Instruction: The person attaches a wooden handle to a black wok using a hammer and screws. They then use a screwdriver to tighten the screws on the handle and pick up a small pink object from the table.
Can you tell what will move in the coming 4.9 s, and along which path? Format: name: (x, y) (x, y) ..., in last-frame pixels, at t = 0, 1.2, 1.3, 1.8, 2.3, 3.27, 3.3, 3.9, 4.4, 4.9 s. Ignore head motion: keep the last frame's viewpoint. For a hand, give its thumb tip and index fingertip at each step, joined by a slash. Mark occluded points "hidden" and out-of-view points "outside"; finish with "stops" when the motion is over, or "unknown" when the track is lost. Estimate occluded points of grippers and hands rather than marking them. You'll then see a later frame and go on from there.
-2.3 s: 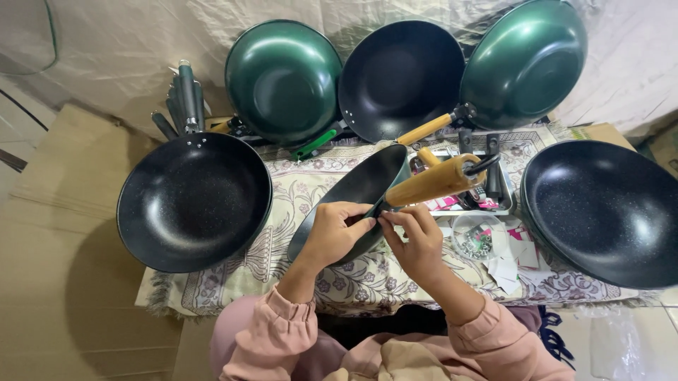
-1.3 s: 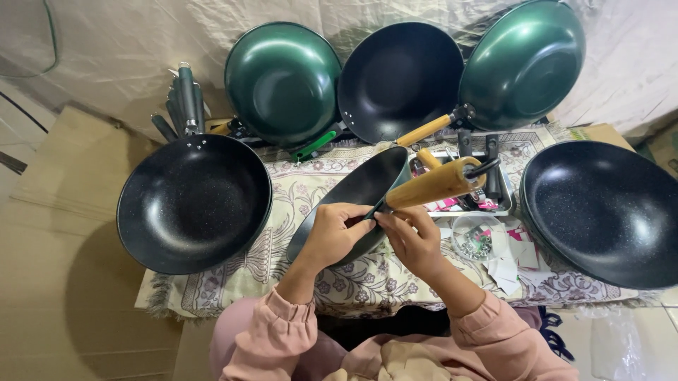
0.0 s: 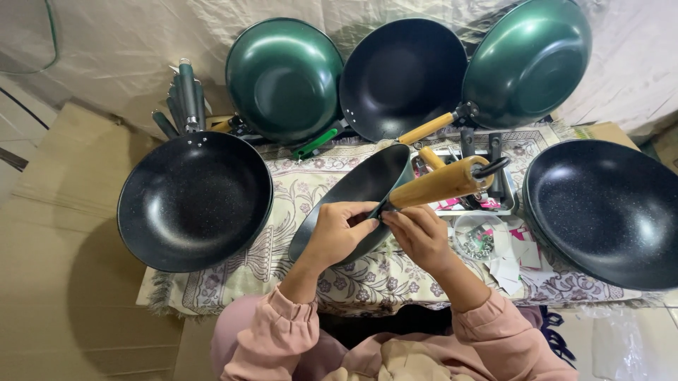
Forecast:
black wok with wooden handle: (352, 203) (351, 202) (353, 202) (368, 212) (373, 211) (364, 217) (364, 218) (364, 228) (365, 239) (366, 239)
left hand: (376, 224)/(381, 207) (378, 222)/(383, 207) (381, 223)/(386, 208) (415, 251)/(426, 230) (418, 252)/(424, 238) (321, 210)/(303, 178) (321, 210)/(302, 178) (323, 211)/(304, 181) (324, 214)/(309, 184) (312, 212)/(306, 190)
right hand: (389, 215)/(383, 212) (385, 211)/(392, 213) (389, 213)/(394, 213) (418, 229)/(430, 202) (435, 218)/(437, 227) (412, 191)/(416, 185) (412, 190)/(415, 184) (396, 185)/(399, 172) (382, 184)/(381, 170) (380, 184)/(380, 169)

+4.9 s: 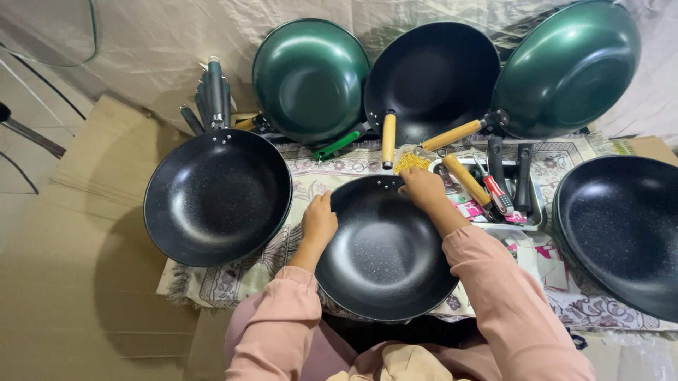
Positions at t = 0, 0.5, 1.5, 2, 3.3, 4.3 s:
red and white screwdriver: (492, 186) (492, 186) (497, 182) (404, 202) (397, 203) (390, 204)
left hand: (332, 215)/(328, 193) (322, 212)/(326, 204) (329, 214)/(326, 210) stops
right hand: (403, 192)/(404, 176) (439, 206)/(439, 189) (494, 192)/(503, 183) (408, 215)/(405, 197) (401, 215)/(398, 201) (397, 223)/(392, 208)

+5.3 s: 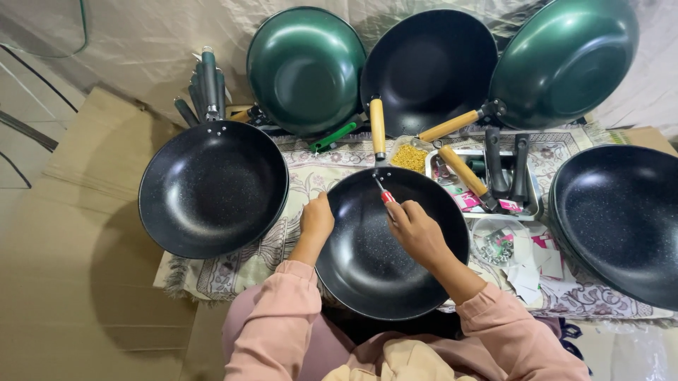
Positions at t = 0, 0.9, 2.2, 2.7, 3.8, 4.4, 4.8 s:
red and white screwdriver: (388, 198) (393, 198) (395, 199) (396, 199) stops
right hand: (393, 217)/(389, 204) (395, 217)/(392, 204) (393, 224)/(394, 206) (396, 219)/(397, 202) (405, 213)/(414, 199) (409, 212)/(400, 199) (400, 211)/(406, 194)

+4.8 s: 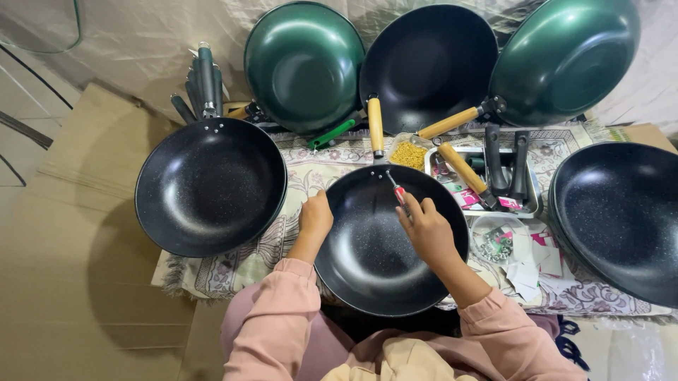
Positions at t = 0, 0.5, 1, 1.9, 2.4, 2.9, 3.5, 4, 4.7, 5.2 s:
black wok with wooden handle: (391, 240) (391, 240) (390, 240) (390, 240) (391, 240) (391, 241) (392, 239) (388, 237) (384, 233) (378, 224)
red and white screwdriver: (400, 196) (402, 197) (401, 199) (402, 197) (394, 201) (396, 199) (408, 199) (467, 170) (460, 179) (462, 176)
left hand: (320, 207)/(323, 203) (319, 207)/(322, 203) (319, 207)/(322, 202) (319, 207)/(322, 202) (320, 207)/(322, 202) (320, 207)/(322, 202) (342, 195)/(338, 180) (448, 190)/(451, 177) (458, 192)/(460, 180) (459, 226)/(471, 205)
right hand: (399, 209)/(405, 192) (401, 211)/(410, 194) (397, 219)/(409, 202) (413, 200)/(402, 210) (402, 202)/(395, 207) (407, 201)/(395, 211) (408, 207)/(400, 210) (457, 191)/(469, 183) (463, 197)/(473, 186) (465, 187)/(465, 183)

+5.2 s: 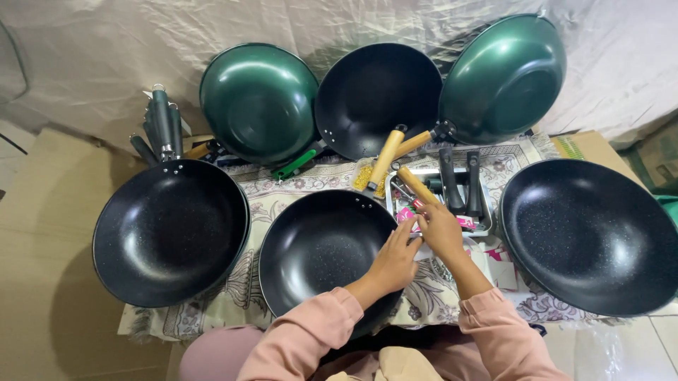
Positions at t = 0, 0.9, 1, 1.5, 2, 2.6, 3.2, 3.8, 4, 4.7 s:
black wok with wooden handle: (334, 264) (315, 256) (315, 254) (314, 252) stops
left hand: (412, 259)/(421, 238) (364, 318)/(389, 287) (355, 317)/(384, 291) (363, 310)/(385, 282) (364, 306)/(385, 279) (375, 287)/(385, 264) (366, 185)/(369, 179) (366, 181)/(366, 181) (366, 180)/(367, 182) (380, 175)/(379, 166)
right hand: (419, 217)/(419, 212) (425, 233)/(419, 209) (432, 230)/(420, 212) (429, 240)/(422, 227) (434, 248)/(436, 226) (427, 234)/(432, 217) (381, 188)/(379, 185) (374, 180)/(375, 182) (377, 181)/(378, 183) (380, 167)/(382, 165)

